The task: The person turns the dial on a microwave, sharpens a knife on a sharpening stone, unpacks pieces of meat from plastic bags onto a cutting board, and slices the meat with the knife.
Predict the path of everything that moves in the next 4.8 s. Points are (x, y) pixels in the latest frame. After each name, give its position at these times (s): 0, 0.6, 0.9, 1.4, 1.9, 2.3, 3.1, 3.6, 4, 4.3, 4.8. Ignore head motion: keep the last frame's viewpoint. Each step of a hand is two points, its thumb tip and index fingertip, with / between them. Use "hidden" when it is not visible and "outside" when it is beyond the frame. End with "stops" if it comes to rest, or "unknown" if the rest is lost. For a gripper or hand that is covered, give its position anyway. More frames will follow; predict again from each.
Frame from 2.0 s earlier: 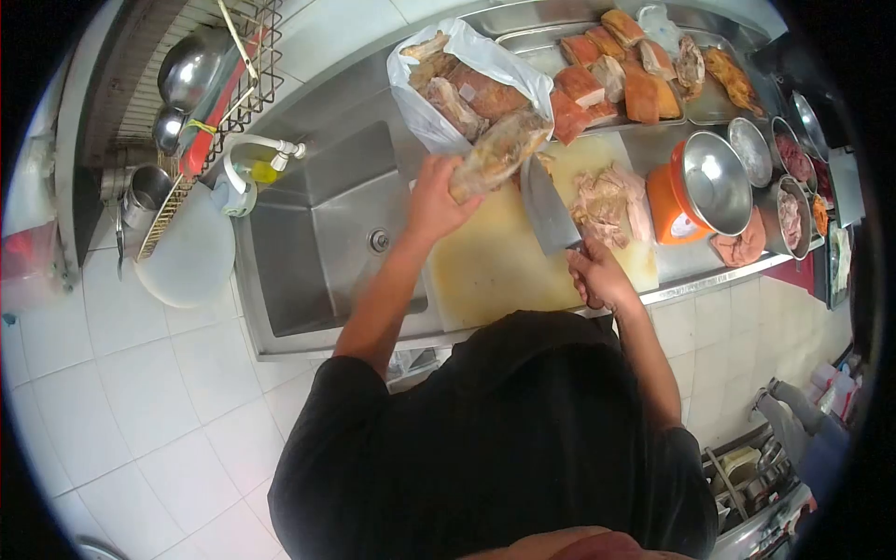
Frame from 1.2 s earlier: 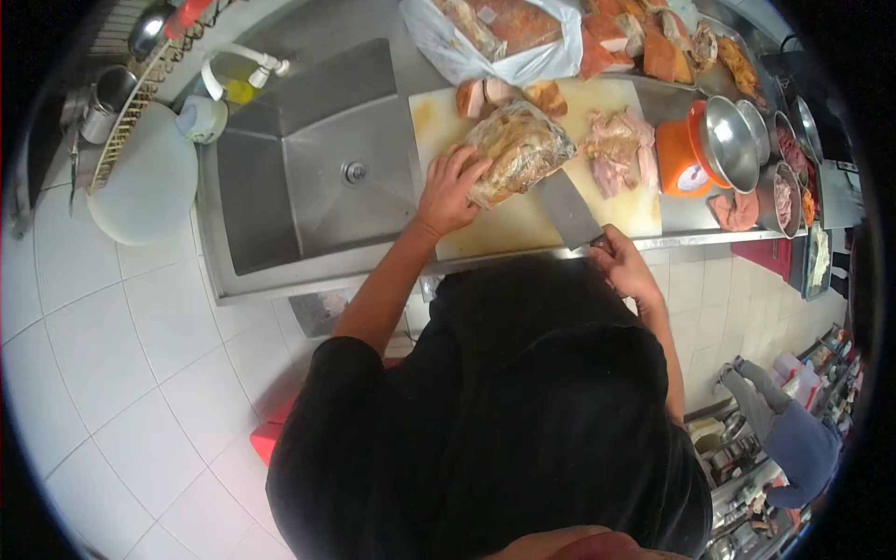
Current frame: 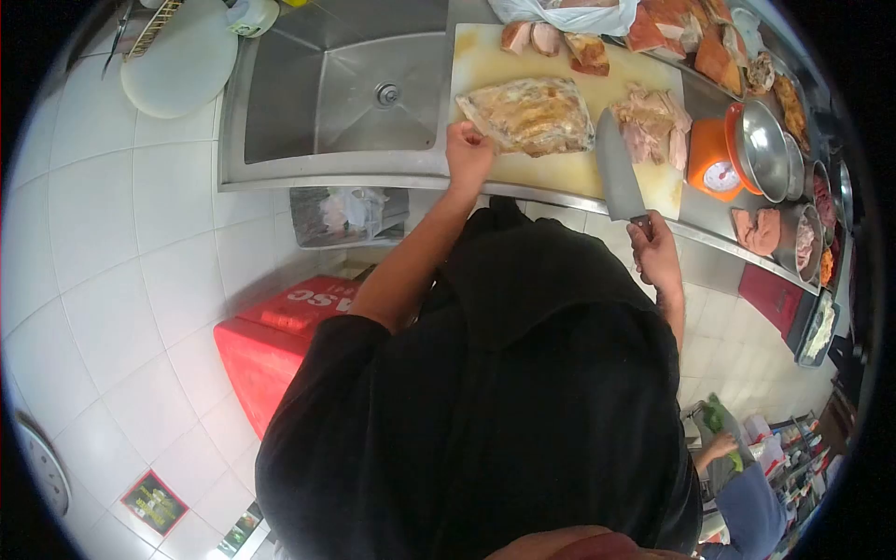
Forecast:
large kitchen knife: (619, 172) (633, 186) (631, 184) (635, 184) (628, 160) (614, 177) (567, 113) (599, 110) (592, 157) (547, 190) (567, 178)
large slab of smoked meat: (531, 116) (531, 116) (531, 116) (531, 116) (534, 116) (513, 159) (518, 144) (540, 146) (498, 137) (500, 136) (491, 141)
clear plastic wrap: (526, 118) (526, 118) (526, 118) (526, 118) (525, 121) (505, 165) (504, 151) (528, 136) (452, 139) (462, 143) (466, 148)
left hand: (484, 137)/(470, 125) (472, 154)/(471, 143) (478, 147)/(481, 145) (473, 144)/(472, 144) (485, 150)/(489, 155) (473, 207)/(479, 206) (488, 183)/(485, 183) (500, 91)/(496, 93) (388, 154)/(388, 151) (417, 158)/(433, 159) (432, 155)/(430, 155)
right hand: (630, 226)/(632, 222) (642, 236)/(642, 225) (643, 235)/(643, 226) (645, 236)/(645, 227) (644, 205)/(648, 196) (647, 216)/(655, 208) (612, 156)/(612, 136) (631, 155)/(634, 144) (623, 211)/(628, 197) (594, 231)/(596, 213) (601, 230)/(605, 213)

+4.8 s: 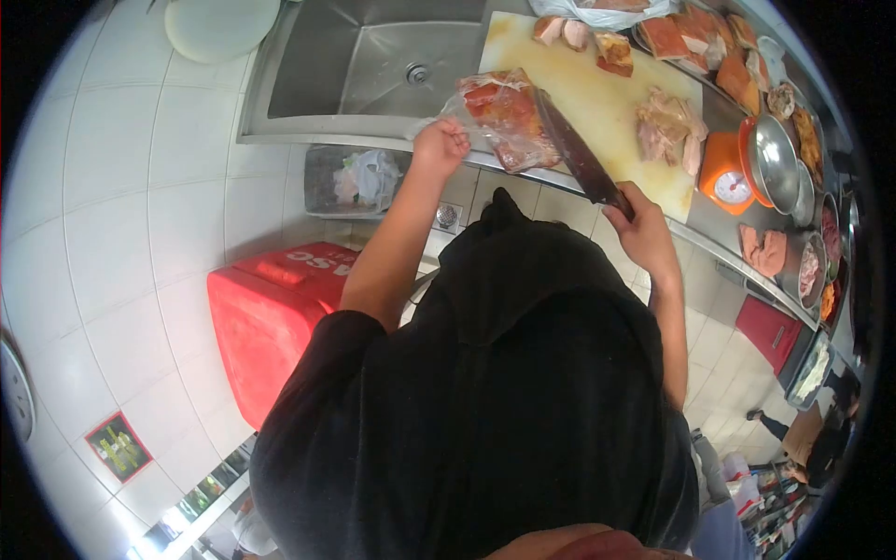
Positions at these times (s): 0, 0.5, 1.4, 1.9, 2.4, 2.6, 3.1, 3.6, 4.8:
large kitchen knife: (578, 155) (590, 169) (590, 175) (573, 161) (587, 129) (623, 126) (648, 124) (637, 144) (633, 162)
large slab of smoked meat: (510, 119) (513, 118) (513, 121) (512, 120) (535, 97) (560, 100) (615, 115) (602, 103) (557, 111)
clear plastic wrap: (484, 123) (461, 131) (452, 151) (466, 151) (486, 99) (516, 98) (562, 88) (504, 134) (542, 143)
left hand: (451, 125)/(449, 124) (406, 159)/(409, 157) (412, 168)/(419, 170) (455, 168)/(461, 175) (494, 96)/(500, 109) (524, 84)/(530, 101) (540, 30)/(552, 51) (409, 114)/(422, 139) (516, 158)/(518, 151)
right hand: (608, 209)/(613, 194) (615, 228)/(619, 218) (612, 232)/(616, 219) (606, 215)/(610, 199) (620, 191)/(624, 169) (647, 190)/(652, 171) (666, 181)/(671, 165) (655, 204)/(660, 186) (645, 215)/(650, 199)

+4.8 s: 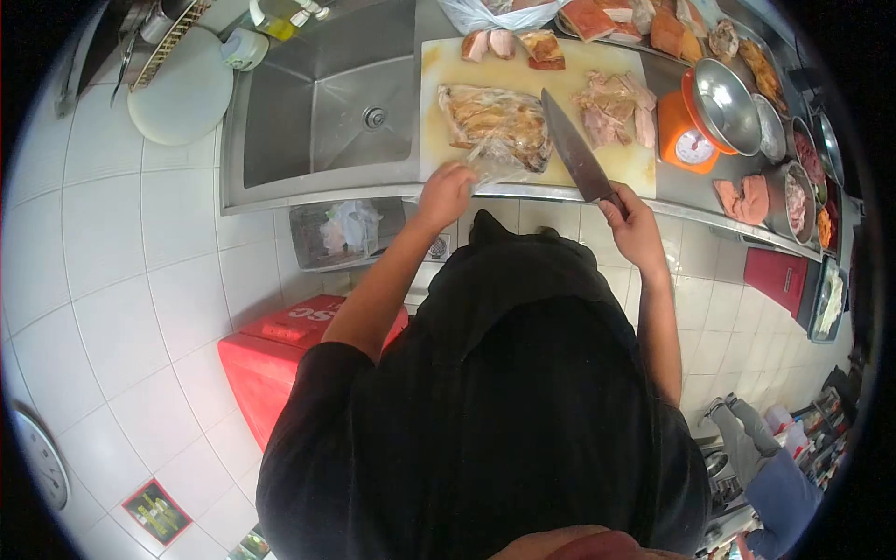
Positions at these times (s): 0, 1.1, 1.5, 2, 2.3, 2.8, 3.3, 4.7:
large kitchen knife: (578, 154) (596, 170) (551, 134) (576, 144) (553, 169) (560, 176) (578, 211) (593, 162)
clear plastic wrap: (490, 160) (483, 171) (485, 169) (484, 177) (485, 178) (482, 189) (476, 191) (475, 198)
left hand: (469, 181)/(470, 174) (479, 145)/(487, 136) (479, 143)/(489, 143) (454, 192)/(456, 182) (464, 170)/(448, 156) (475, 156)/(479, 162) (476, 161)/(477, 169) (451, 215)/(447, 222)
right hand: (602, 203)/(605, 185) (623, 234)/(611, 204) (593, 193)/(575, 166) (612, 200)/(606, 169) (593, 226)/(588, 203) (592, 226)/(588, 202) (598, 238)/(588, 214) (625, 215)/(621, 194)

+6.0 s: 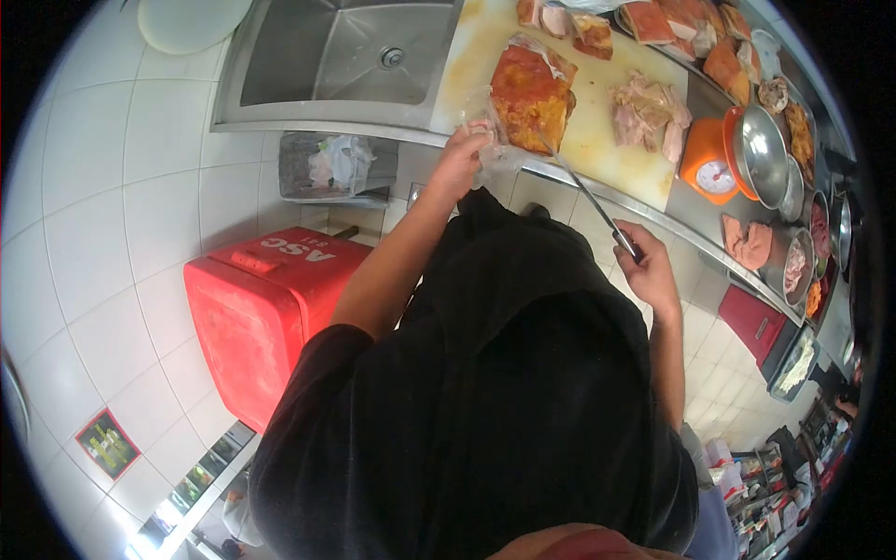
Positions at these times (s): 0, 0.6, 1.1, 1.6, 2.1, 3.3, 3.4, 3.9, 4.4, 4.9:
large kitchen knife: (589, 197) (588, 197) (605, 177) (664, 141) (604, 123) (553, 157) (557, 152) (630, 91) (636, 107) (610, 150)
large slab of smoked meat: (532, 95) (526, 93) (536, 77) (571, 63) (542, 71) (542, 71) (542, 71) (542, 71) (542, 71) (527, 98)
clear plastic wrap: (493, 146) (489, 154) (499, 123) (519, 55) (317, 32) (273, 172) (289, 169) (318, 161) stops
small pink-faced meat chunk: (556, 21) (556, 21) (556, 21) (556, 21) (556, 21) (556, 21) (556, 21) (556, 21) (556, 21) (561, 52)
left hand: (484, 137)/(486, 125) (480, 137)/(483, 133) (487, 57)/(486, 63) outside (133, 29)/(136, 24) (239, 180)/(226, 187) (244, 177)/(230, 186) (304, 102)/(300, 95) (470, 65)/(466, 50) (478, 78)/(471, 69)
right hand: (618, 249)/(616, 224) (621, 251)/(614, 224) (628, 247)/(629, 215) (671, 200)/(674, 171) (629, 178)/(629, 149) (589, 218)/(581, 190) (592, 219)/(587, 192) (653, 146)/(661, 131) (667, 157)/(666, 146) (637, 214)/(637, 199)

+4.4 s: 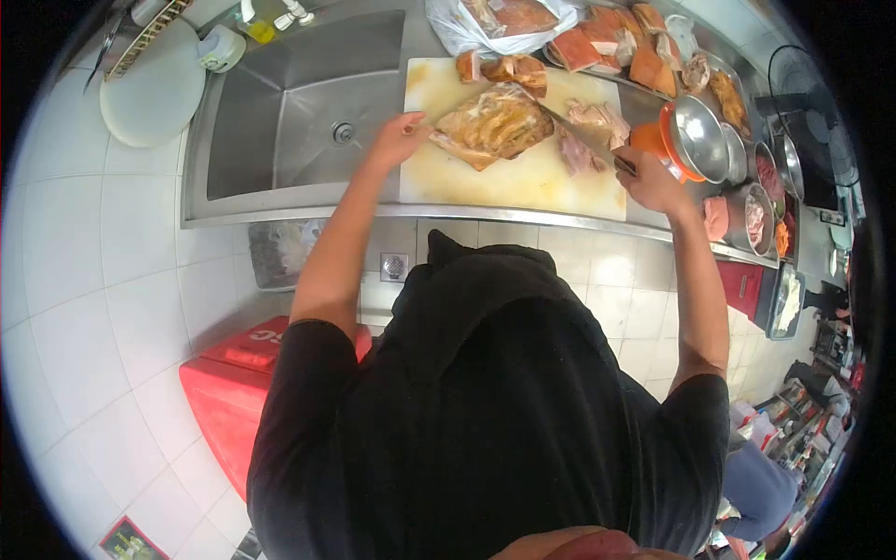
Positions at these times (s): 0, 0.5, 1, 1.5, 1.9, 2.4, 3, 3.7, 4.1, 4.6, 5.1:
large kitchen knife: (585, 136) (571, 181) (563, 154) (534, 94) (559, 123) (562, 149) (498, 142) (489, 140) (484, 137) (481, 134) (470, 127)
large slab of smoked meat: (494, 126) (485, 150) (481, 150) (482, 149) (482, 150) (480, 151) (477, 151) (484, 149) stops
small pink-faced meat chunk: (498, 70) (508, 100) (505, 95) (497, 63) stops
left hand: (430, 130)/(422, 116) (439, 140)/(429, 133) (433, 149)/(422, 135) (431, 155)/(420, 136) (429, 157)/(418, 138) (430, 154)/(421, 136) (439, 144)/(430, 121) (457, 153)/(446, 121) (470, 164)/(458, 123) stops
right hand: (621, 172)/(618, 162) (608, 230)/(604, 216) (586, 190)/(590, 180) (557, 119)/(561, 116) (584, 150)/(591, 145) (574, 185)/(585, 184) (516, 188)/(523, 172) (512, 194)/(509, 145) (512, 196)/(502, 144) (509, 178)/(496, 130) (497, 157)/(480, 115)

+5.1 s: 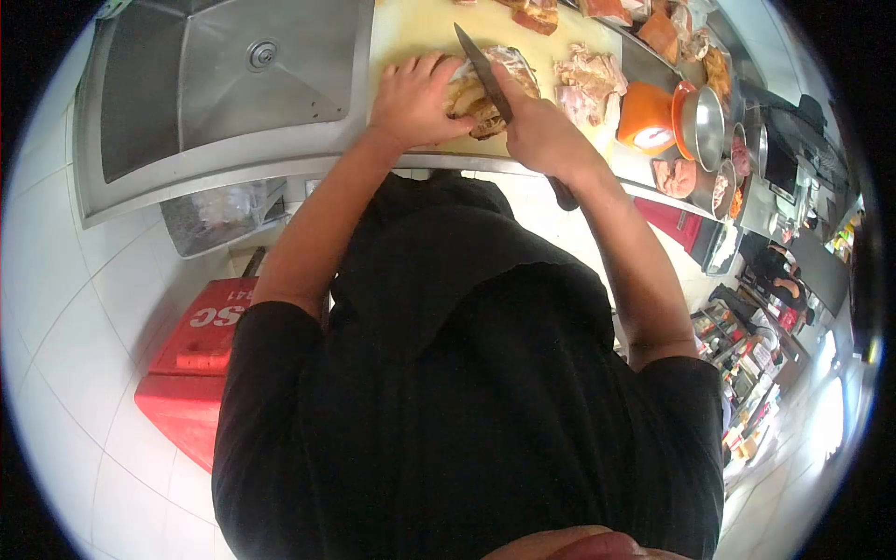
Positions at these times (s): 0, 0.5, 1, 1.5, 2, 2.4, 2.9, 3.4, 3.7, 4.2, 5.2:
large kitchen knife: (486, 77) (459, 47) (479, 74) (484, 81) (480, 72) (480, 68) (487, 82) (572, 169) (558, 166) (611, 135) (596, 165)
large slab of smoked meat: (479, 95) (474, 87) (486, 90) (486, 91) (493, 88) (496, 86) (497, 84) (509, 87) (501, 91) (490, 91) (520, 102)
left hand: (468, 116)/(460, 61) (470, 126)/(459, 64) (469, 122)/(462, 57) (470, 125)/(462, 60) (471, 129)/(463, 60) (465, 128)/(460, 62) (464, 125)/(452, 58) (447, 64)/(427, 8) (443, 64)/(427, 9) (425, 67)/(402, 24) (512, 104)/(507, 73)
right hand: (520, 123)/(499, 62) (482, 116)/(480, 58) (508, 153)/(495, 95) (513, 154)/(495, 92) (509, 156)/(497, 97) (503, 144)/(494, 87) (507, 152)/(497, 93) (575, 233)/(586, 172) (576, 219)/(573, 165) (618, 177)/(618, 129) (607, 200)/(607, 152)

